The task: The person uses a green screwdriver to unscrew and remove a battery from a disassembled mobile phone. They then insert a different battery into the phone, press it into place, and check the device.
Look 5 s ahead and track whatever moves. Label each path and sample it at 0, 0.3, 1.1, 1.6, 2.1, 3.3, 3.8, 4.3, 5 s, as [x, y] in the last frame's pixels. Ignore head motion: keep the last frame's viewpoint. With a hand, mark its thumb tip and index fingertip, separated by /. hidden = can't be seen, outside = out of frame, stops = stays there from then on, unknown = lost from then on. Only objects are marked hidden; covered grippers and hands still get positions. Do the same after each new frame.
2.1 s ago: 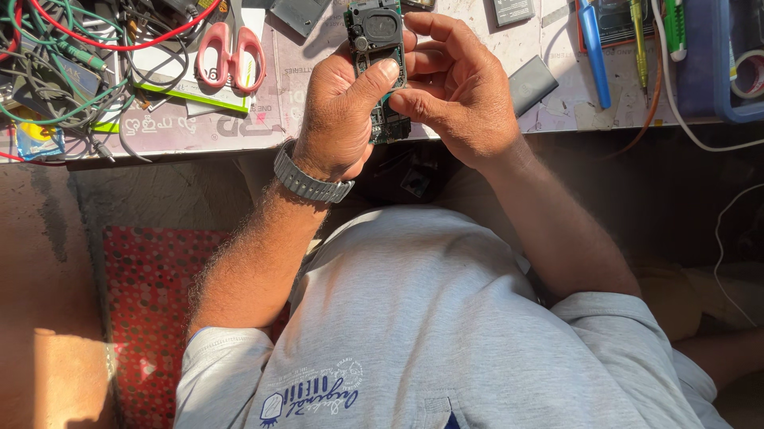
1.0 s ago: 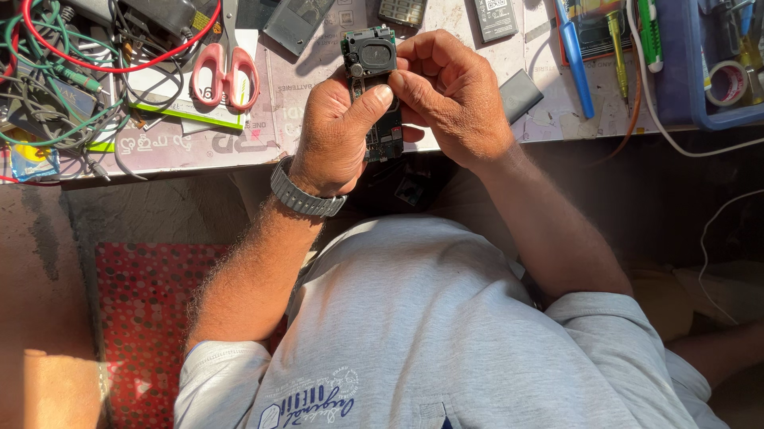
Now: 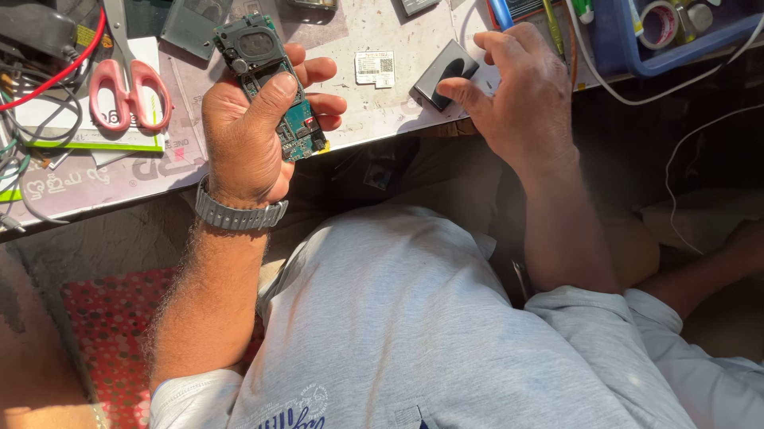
green phone circuit board with screen: [272, 88] [273, 83] [291, 96] [295, 99] [281, 95] [279, 88] stops
black phone battery: [445, 76] [446, 70] [409, 59] [411, 65] [463, 106] [457, 80] [457, 80] [457, 80] [460, 73]
gray phone battery with QR label: [417, 4] [417, 4] [417, 4] [417, 4] [417, 4] outside outside outside outside
left hand: [287, 77]/[299, 57] [290, 75]/[297, 50] [251, 69]/[309, 44] [255, 68]/[312, 40] [242, 66]/[298, 38] [245, 59]/[292, 32] [247, 56]/[297, 27] [239, 52]/[291, 24] [239, 45]/[293, 20]
right hand: [437, 91]/[480, 41] [423, 94]/[468, 48] [420, 34]/[388, 28] [423, 42]/[387, 31] [457, 100]/[447, 89] outside outside [434, 18]/outside [448, 73]/[466, 45]

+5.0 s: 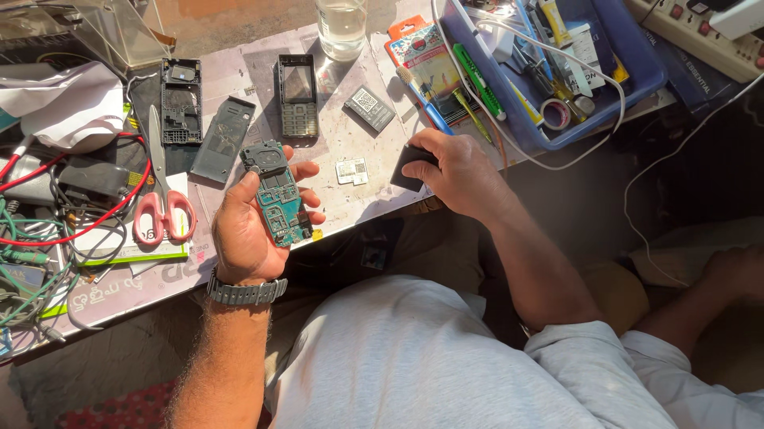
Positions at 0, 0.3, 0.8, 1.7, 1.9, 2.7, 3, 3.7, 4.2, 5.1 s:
green phone circuit board with screen: [277, 193] [280, 194] [294, 197] [307, 204] [308, 204] [308, 203] [323, 209] [318, 211] [321, 210] [323, 221]
black phone battery: [413, 168] [408, 167] [410, 167] [388, 182] [393, 192] [379, 202] [349, 206] [333, 208] [334, 213] [334, 224]
left hand: [249, 171]/[287, 149] [251, 171]/[291, 149] [263, 177]/[311, 155] [277, 189]/[321, 177] [275, 188]/[319, 179] [278, 198]/[309, 176] [296, 207]/[323, 191] [295, 201]/[319, 192] [298, 208]/[315, 191] [297, 214]/[324, 202]
right hand: [403, 169]/[414, 149] [401, 146]/[404, 149] [416, 144]/[398, 144] [403, 161]/[389, 168] [400, 185]/[404, 180] [392, 199]/[379, 192] [362, 205]/[368, 172] [341, 244]/[330, 184] [341, 253]/[333, 197] [357, 269]/[336, 210]

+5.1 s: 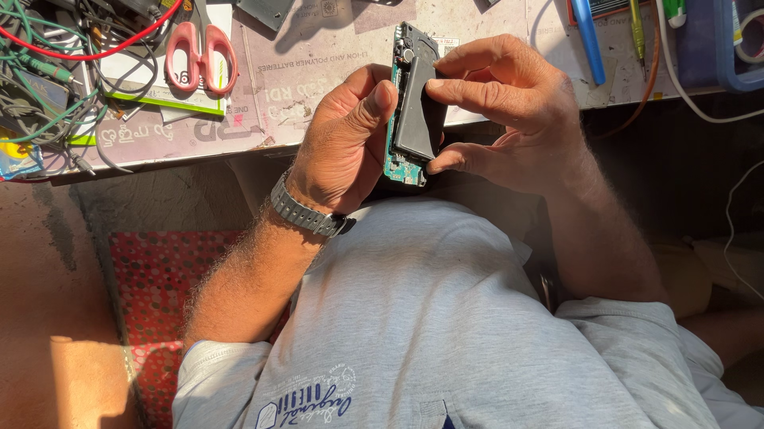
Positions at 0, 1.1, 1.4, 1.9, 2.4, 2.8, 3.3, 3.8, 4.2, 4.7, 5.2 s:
green phone circuit board with screen: [407, 105] [410, 111] [410, 111] [408, 112] [406, 107] [408, 102] [412, 100] [418, 97] [422, 105] [414, 92] [392, 78]
black phone battery: [421, 111] [420, 124] [421, 124] [418, 126] [417, 121] [421, 117] [423, 117] [429, 116] [429, 122] hidden hidden
left hand: [378, 85]/[411, 78] [376, 105]/[414, 95] [378, 106]/[415, 98] [378, 106]/[417, 91] [389, 104]/[411, 83] [403, 108]/[408, 87] [410, 109]/[408, 82] [401, 101]/[416, 88] [409, 113]/[415, 100] [404, 99]/[389, 98] [396, 91]/[372, 88]
right hand: [432, 177]/[429, 93] [425, 188]/[426, 109] [423, 189]/[428, 111] [421, 190]/[424, 114] [405, 183]/[421, 100] [418, 167]/[421, 84] [420, 164]/[426, 82] [422, 157]/[433, 81] [423, 167]/[442, 80] [426, 159]/[443, 86] [439, 125]/[425, 93]

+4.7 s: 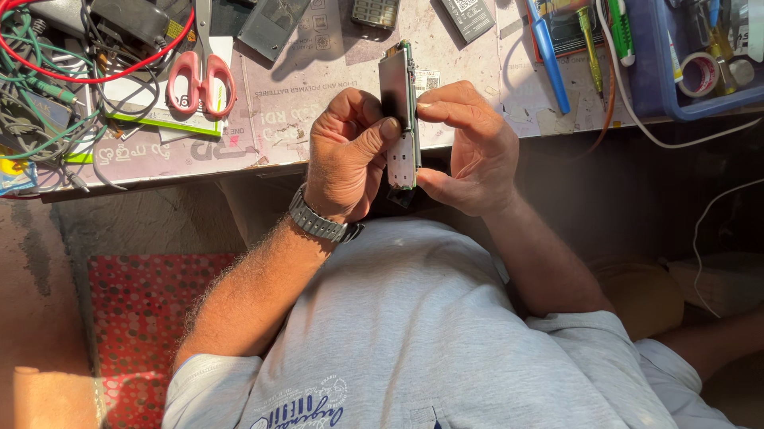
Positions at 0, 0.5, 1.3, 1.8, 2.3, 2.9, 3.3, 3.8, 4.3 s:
green phone circuit board with screen: [400, 116] [379, 102] [367, 129] [361, 130] [365, 127] [372, 97] [372, 99] stops
left hand: [390, 122]/[376, 120] [383, 115]/[361, 111] [352, 136]/[346, 126] [347, 134]/[342, 125] [354, 133]/[342, 120] [379, 115]/[354, 111] [379, 116]/[355, 114] stops
right hand: [412, 176]/[426, 110] [423, 145]/[410, 116] [376, 202]/[383, 102] [371, 196]/[375, 107] [390, 173]/[383, 127] [400, 141]/[397, 121] [399, 140]/[398, 126] stops

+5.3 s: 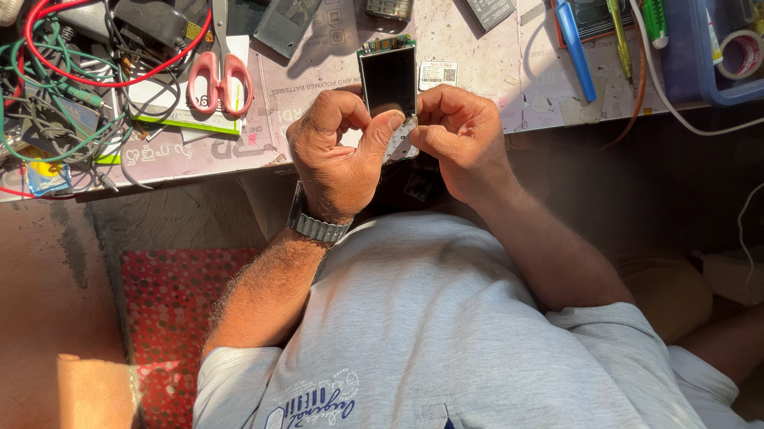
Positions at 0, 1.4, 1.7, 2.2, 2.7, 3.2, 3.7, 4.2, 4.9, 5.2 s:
right hand: [417, 135]/[411, 119] [422, 132]/[418, 124] [422, 132]/[418, 124] [420, 130]/[418, 120] [420, 130]/[419, 121] [421, 130]/[419, 122] [421, 130]/[418, 120] [424, 129]/[419, 119] [426, 126]/[417, 109] [424, 114]/[413, 92]

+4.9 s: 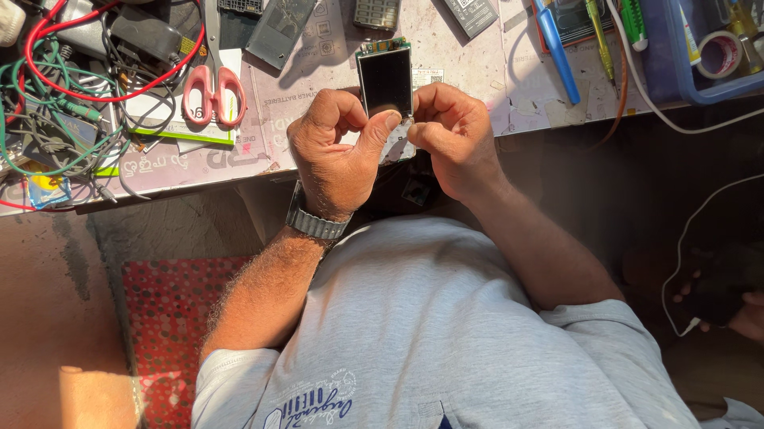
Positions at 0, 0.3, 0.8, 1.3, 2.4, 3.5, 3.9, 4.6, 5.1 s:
green phone circuit board with screen: [387, 100] [386, 94] [393, 93] [394, 94] [358, 90] [312, 70] [326, 94] [331, 103] [333, 109]
black phone battery: hidden hidden hidden hidden [374, 101] [446, 85] [494, 79] [477, 99] hidden
left hand: [394, 114]/[365, 119] [392, 109]/[362, 113] [398, 105]/[364, 106] [399, 104]/[370, 104] [352, 86]/[358, 71] [301, 69]/[301, 45] [294, 77]/[324, 59] [299, 87]/[337, 74] [291, 91]/[343, 87]
right hand: [416, 128]/[407, 112] [413, 116]/[402, 96] [413, 117]/[406, 102] [412, 115]/[410, 103] [371, 142]/[373, 90] [472, 59]/[457, 43] [518, 35]/[496, 45] [465, 56]/[488, 67] [435, 109]/[434, 81]

